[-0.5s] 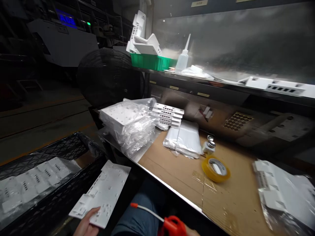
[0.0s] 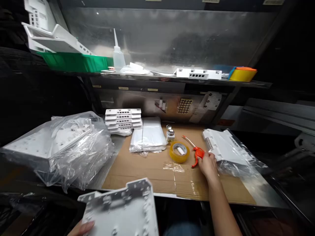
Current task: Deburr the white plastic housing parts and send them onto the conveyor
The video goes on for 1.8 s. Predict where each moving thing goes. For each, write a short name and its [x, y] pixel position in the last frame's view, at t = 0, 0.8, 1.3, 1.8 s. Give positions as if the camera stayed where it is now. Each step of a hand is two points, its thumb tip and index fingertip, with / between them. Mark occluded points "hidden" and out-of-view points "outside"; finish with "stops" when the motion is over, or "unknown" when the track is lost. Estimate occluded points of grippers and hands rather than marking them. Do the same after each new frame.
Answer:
white plastic housing: [123, 216] [199, 164] [199, 166] [178, 152]
right hand: [198, 153]/[202, 150] [224, 172]/[215, 167] [222, 173]/[214, 169] [192, 165]/[189, 161]

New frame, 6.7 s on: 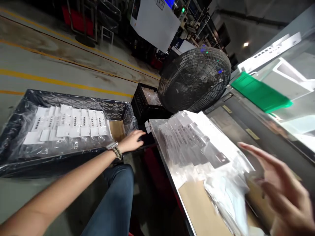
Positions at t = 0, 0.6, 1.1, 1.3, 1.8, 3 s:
stack of bagged white housings: [194, 144] [194, 144] [189, 145] [188, 143] [188, 143] hidden
left hand: [143, 142]/[145, 134] [187, 176]/[188, 162] [201, 188]/[196, 166] [206, 194]/[196, 166] [201, 184]/[191, 160] unknown

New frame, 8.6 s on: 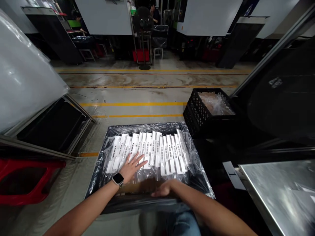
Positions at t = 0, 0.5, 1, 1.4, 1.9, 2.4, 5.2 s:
stack of bagged white housings: [173, 154] [173, 154] [173, 154] [173, 146] [172, 148] stops
left hand: [134, 176]/[148, 161] [143, 175]/[151, 157] [154, 164]/[152, 148] [181, 148]/[184, 142] [125, 155]/[119, 152] [125, 151]/[119, 152] [150, 139]/[146, 134]

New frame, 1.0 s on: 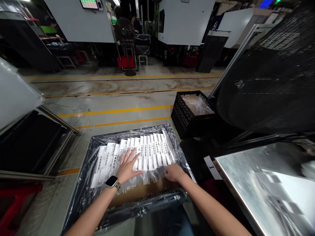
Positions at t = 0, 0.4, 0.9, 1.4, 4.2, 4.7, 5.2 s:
row of bagged white housings: [117, 161] [121, 158] [125, 157] [128, 156] [121, 157] [118, 160] [120, 158]
left hand: [143, 168]/[140, 152] [168, 149]/[170, 142] [112, 164]/[105, 161] [112, 159]/[106, 161] [138, 143]/[134, 139] [129, 144]/[126, 142] [138, 143]/[134, 138]
right hand: [164, 166]/[166, 162] [166, 158]/[170, 150] stops

